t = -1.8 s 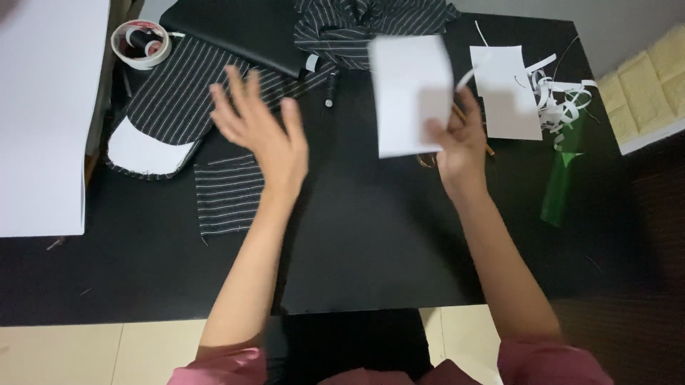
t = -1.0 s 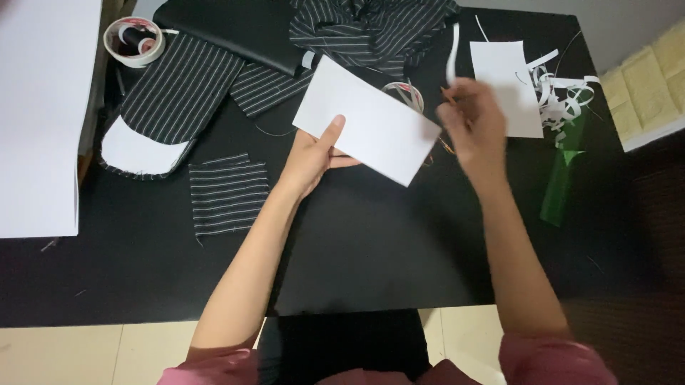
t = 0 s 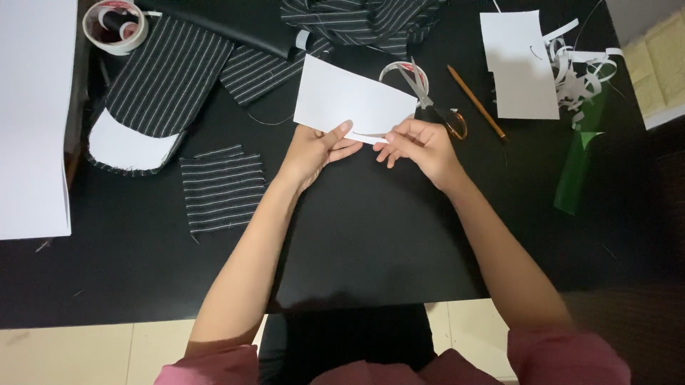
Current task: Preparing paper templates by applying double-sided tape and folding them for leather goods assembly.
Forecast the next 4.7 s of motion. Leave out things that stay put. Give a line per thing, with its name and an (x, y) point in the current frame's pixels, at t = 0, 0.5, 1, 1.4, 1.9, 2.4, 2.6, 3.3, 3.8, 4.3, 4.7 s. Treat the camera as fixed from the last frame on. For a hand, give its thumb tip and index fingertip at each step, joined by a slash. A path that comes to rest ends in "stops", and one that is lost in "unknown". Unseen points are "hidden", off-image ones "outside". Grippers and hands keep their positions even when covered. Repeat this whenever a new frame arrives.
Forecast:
white paper template: (353, 99) (354, 100) (354, 100) (351, 94) (352, 91) (353, 90) (353, 89) (342, 70) (378, 96) (361, 81) (313, 96)
left hand: (352, 119)/(347, 111) (358, 125)/(351, 111) (357, 129)/(350, 112) (350, 123)/(342, 104) (350, 125)/(344, 106) (351, 121)/(346, 103) (351, 120)/(346, 103) (347, 104)/(342, 89) (382, 127)/(376, 122) (365, 113)/(353, 108) (308, 112)/(285, 108)
right hand: (387, 134)/(386, 145) (384, 137)/(383, 145) (384, 138)/(384, 146) (388, 137)/(388, 144) (386, 137)/(388, 144) (385, 136)/(387, 143) (384, 136)/(387, 141) (398, 121)/(389, 111) (384, 135)/(382, 134) (426, 108)/(419, 108) (498, 75)/(489, 78)

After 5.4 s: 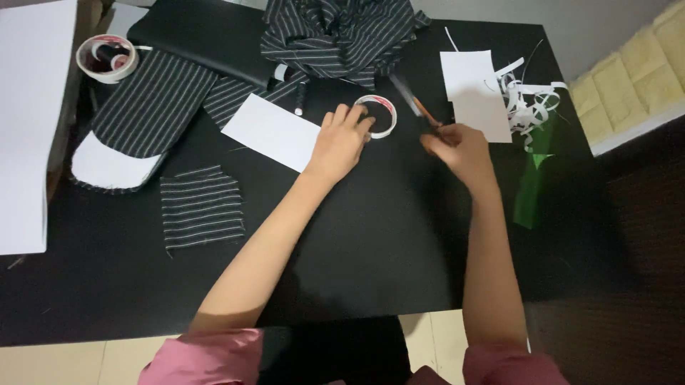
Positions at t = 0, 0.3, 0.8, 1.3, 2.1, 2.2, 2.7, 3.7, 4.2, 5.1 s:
thin roll of double-sided tape: (374, 117) (392, 119) (390, 137) (413, 125) (388, 136) (391, 139) (389, 145) (380, 137) (383, 139) (355, 154)
orange-handled scissors: (420, 110) (467, 102) (434, 122) (462, 114) (428, 116) (433, 114) (424, 114) (420, 117) (422, 117) (418, 174)
left hand: (364, 137)/(370, 126) (387, 135)/(387, 134) (379, 150)/(385, 147) (376, 164)/(370, 180) (388, 165)/(381, 159) (390, 165)/(384, 156) (399, 172)/(396, 165) (387, 161)/(392, 160) (386, 157)/(388, 160) (359, 160)/(365, 121)
right hand: (420, 136)/(436, 134) (437, 114)/(444, 122) (402, 122)/(400, 132) (430, 109)/(426, 118) (389, 134)/(398, 148) (392, 132)/(400, 147) (393, 137)/(403, 155) (395, 135)/(404, 154) (397, 139)/(405, 150) (411, 200)/(423, 199)

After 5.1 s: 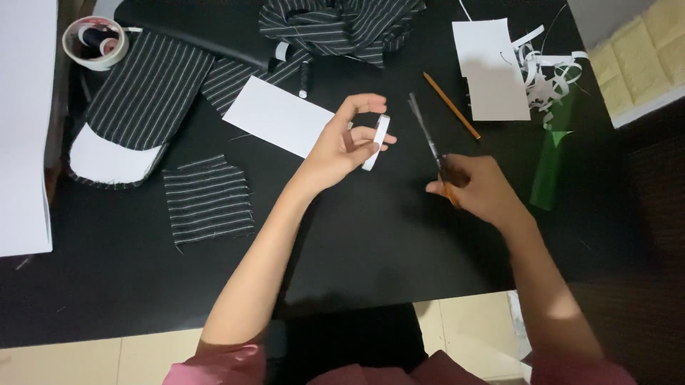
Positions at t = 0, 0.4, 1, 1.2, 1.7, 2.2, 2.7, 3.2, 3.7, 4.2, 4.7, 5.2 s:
thin roll of double-sided tape: (375, 142) (397, 141) (386, 133) (385, 129) (381, 131) (386, 146) (397, 160) stops
orange-handled scissors: (438, 159) (437, 117) (471, 138) (439, 162) (427, 167) (449, 167) (466, 170) (440, 193) (432, 176) (377, 135) (376, 142) (375, 143)
small white tape piece: hidden hidden (406, 120) (404, 114) (406, 117) (433, 114) (447, 118) (406, 157) (372, 109) (343, 89) (349, 94) (346, 95)
left hand: (376, 147)/(382, 105) (392, 158)/(401, 106) (389, 133)/(392, 126) (387, 129)/(390, 121) (388, 131)/(386, 121) (398, 145)/(386, 149) (395, 152)/(402, 151) (398, 151)/(406, 154) (368, 115)/(371, 110) (340, 100)/(343, 95) (347, 106)/(349, 99) (344, 105)/(347, 98)
right hand: (430, 187)/(442, 185) (405, 137)/(411, 135) (441, 152)/(448, 155) (423, 190)/(439, 193) (419, 192)/(440, 198) (434, 189)/(460, 194) (446, 194)/(489, 193) (440, 216)/(467, 204) (425, 200)/(454, 196) (366, 157)/(378, 169) (362, 164)/(376, 169) (361, 167)/(384, 175)

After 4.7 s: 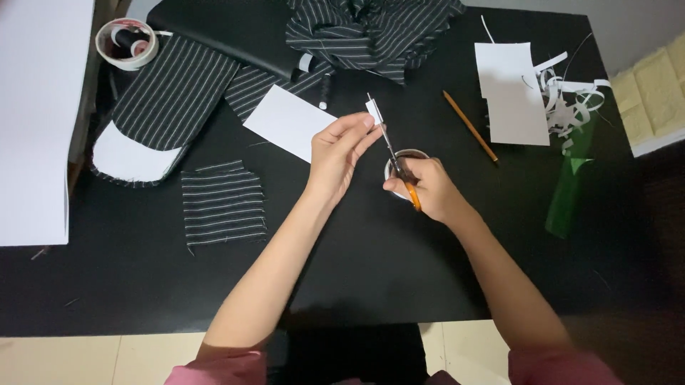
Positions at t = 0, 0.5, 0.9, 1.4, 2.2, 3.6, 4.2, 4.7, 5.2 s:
white paper template: (293, 125) (293, 125) (293, 125) (293, 125) (293, 125) (293, 125) (310, 149) (363, 186) (360, 201)
orange-handled scissors: (395, 159) (393, 160) (393, 161) (393, 160) (397, 161) (438, 126) stops
small white tape piece: (372, 111) (370, 112) (370, 112) (368, 113) (371, 116) (427, 131) (436, 119) (412, 85) (387, 135)
small white tape piece: hidden hidden hidden (376, 110) (380, 106) (425, 96) stops
left hand: (369, 122)/(371, 115) (367, 121)/(370, 115) (367, 120)/(370, 115) (367, 119)/(370, 115) (369, 123)/(373, 119) (354, 136)/(368, 100) (352, 157)/(352, 126) (336, 119)/(328, 111) (348, 160)/(352, 142)
right hand: (379, 180)/(392, 186) (377, 183)/(400, 192) (376, 182)/(400, 191) (376, 180)/(403, 194) (379, 185)/(403, 199) (430, 139)/(429, 139) (434, 135)/(440, 123) (389, 142)/(409, 96) (394, 141)/(395, 136)

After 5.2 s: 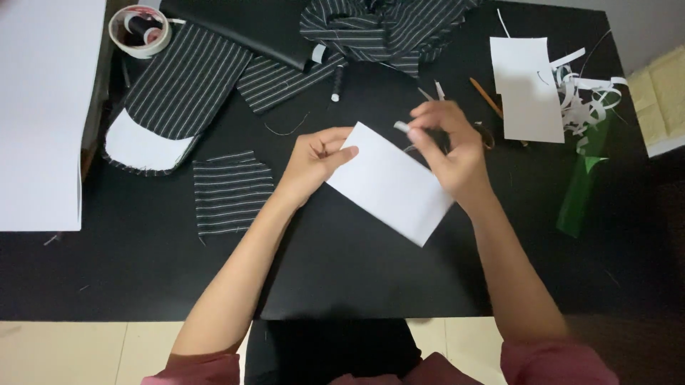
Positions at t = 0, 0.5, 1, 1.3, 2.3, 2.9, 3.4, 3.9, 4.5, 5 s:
white paper template: (391, 184) (388, 174) (391, 173) (381, 165) (338, 231) (339, 232) (347, 219) (337, 201) (328, 203) (331, 203)
small white tape piece: (402, 126) (390, 111) (405, 104) (416, 100) (369, 180) (369, 178) hidden hidden hidden hidden
small white tape piece: (439, 90) (439, 90) (439, 90) (439, 90) (439, 90) (439, 90) (439, 90) (439, 90) (439, 90) (424, 84)
left hand: (361, 151)/(365, 134) (356, 140)/(362, 137) (362, 145)/(363, 130) (355, 142)/(350, 126) (376, 189)/(378, 182) (371, 179)/(377, 184) (372, 168)/(383, 173) (342, 145)/(351, 144) (347, 148)/(339, 142) (348, 146)/(341, 141)
right hand: (409, 133)/(410, 127) (391, 141)/(397, 122) (400, 141)/(414, 110) (410, 129)/(421, 107) (378, 174)/(379, 177) (374, 171)/(377, 173) (387, 151)/(386, 150) (479, 93)/(465, 97) (432, 90)/(436, 89) (426, 89)/(427, 90)

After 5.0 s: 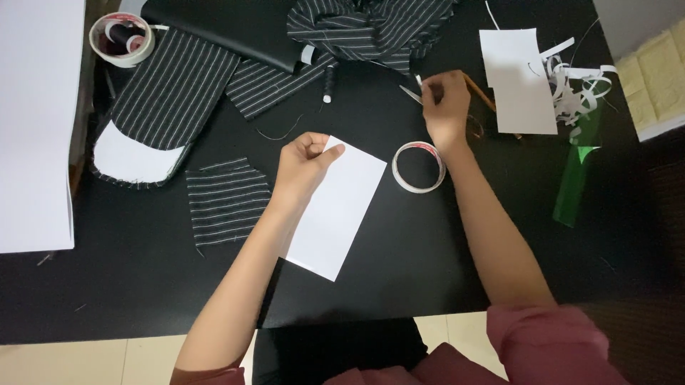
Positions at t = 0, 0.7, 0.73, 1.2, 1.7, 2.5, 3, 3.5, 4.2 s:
white paper template: (334, 209) (353, 174) (353, 176) (386, 196) (392, 196) (388, 205) stops
orange-handled scissors: (435, 110) (435, 110) (435, 110) (435, 110) (435, 110) (435, 110) (435, 110) (442, 129) (374, 188)
small white tape piece: (420, 81) (395, 95) (392, 99) (368, 150) (367, 153) (368, 170) (348, 140) (328, 129) (332, 133)
left hand: (348, 150)/(340, 144) (313, 126)/(310, 123) (316, 126)/(313, 122) (356, 165)/(361, 149) (362, 154)/(371, 144) (368, 163)/(367, 158) (337, 136)/(341, 135) (317, 128)/(327, 126) (328, 131)/(334, 127)
right hand: (422, 85)/(423, 87) (382, 137)/(404, 95) (380, 139)/(400, 100) (381, 145)/(381, 140) (372, 155)/(373, 149) (399, 136)/(380, 158) (444, 139)/(466, 121) (429, 136)/(429, 132) (367, 193)/(397, 200)

